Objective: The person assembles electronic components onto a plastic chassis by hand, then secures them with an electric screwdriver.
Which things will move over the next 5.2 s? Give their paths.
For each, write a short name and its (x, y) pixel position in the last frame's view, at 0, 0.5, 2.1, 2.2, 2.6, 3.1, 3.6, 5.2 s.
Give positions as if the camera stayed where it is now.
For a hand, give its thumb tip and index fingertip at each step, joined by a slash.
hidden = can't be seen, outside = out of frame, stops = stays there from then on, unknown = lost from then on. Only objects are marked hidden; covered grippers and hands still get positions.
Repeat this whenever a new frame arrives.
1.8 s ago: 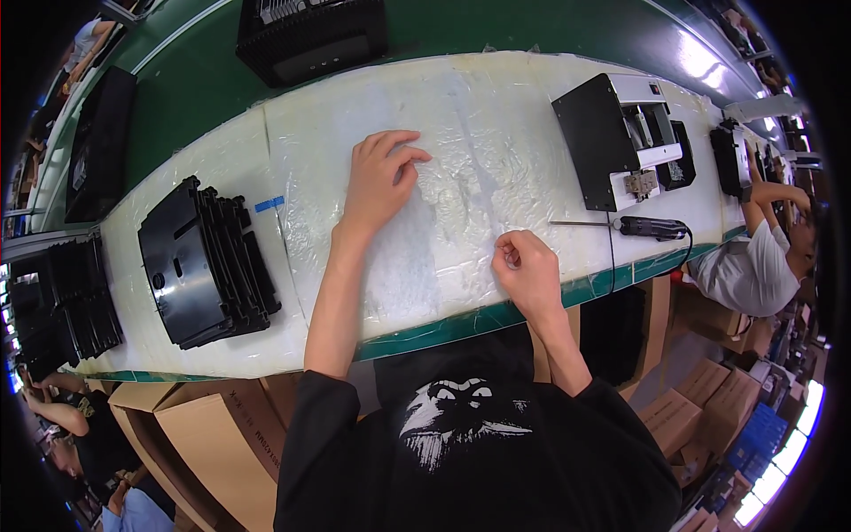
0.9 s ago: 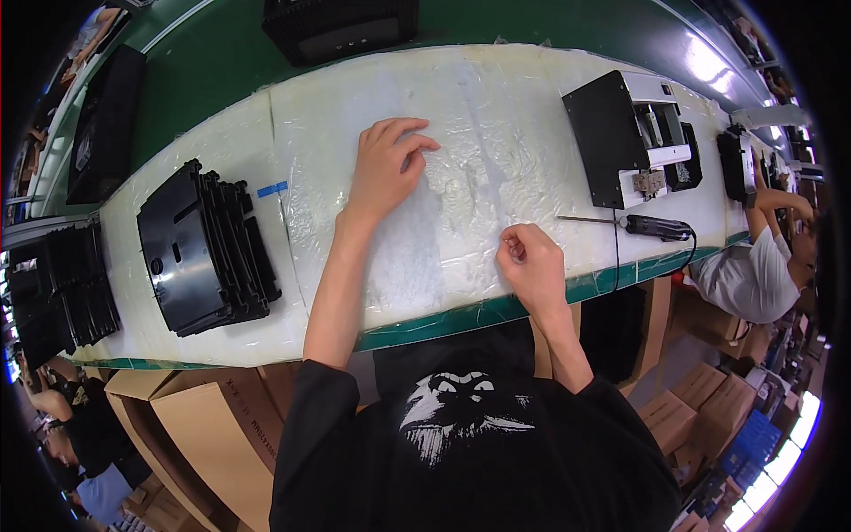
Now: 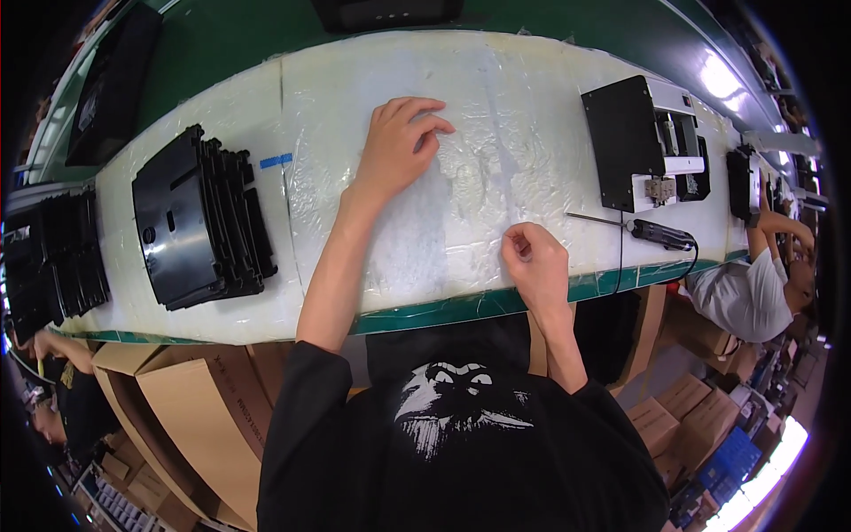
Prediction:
right hand: (509, 242)/(512, 237) (511, 249)/(508, 234) (442, 287)/(457, 285) (442, 286)/(458, 287) (443, 288)/(457, 290) (443, 290)/(457, 292) stops

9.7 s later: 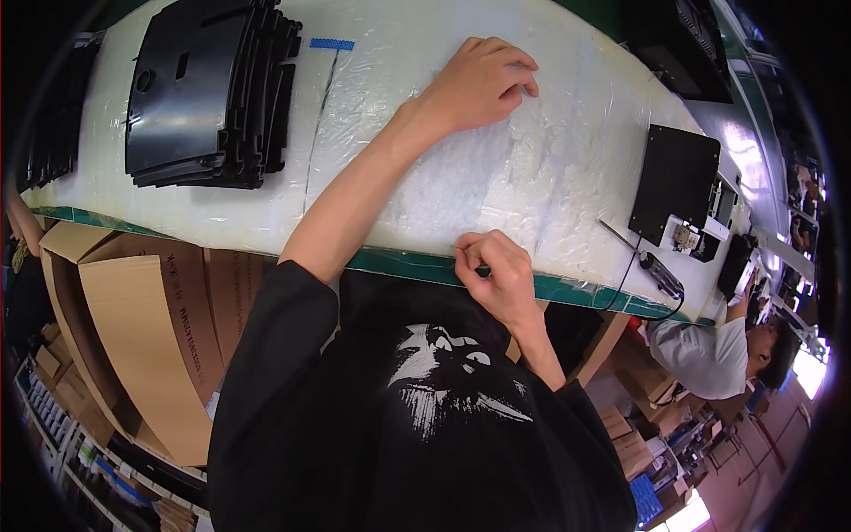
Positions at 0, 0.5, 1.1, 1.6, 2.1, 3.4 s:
right hand: (463, 252)/(471, 258) (467, 254)/(475, 257) (444, 253)/(450, 256) (432, 246)/(436, 249) (436, 244)/(449, 254) (431, 248)/(439, 251)

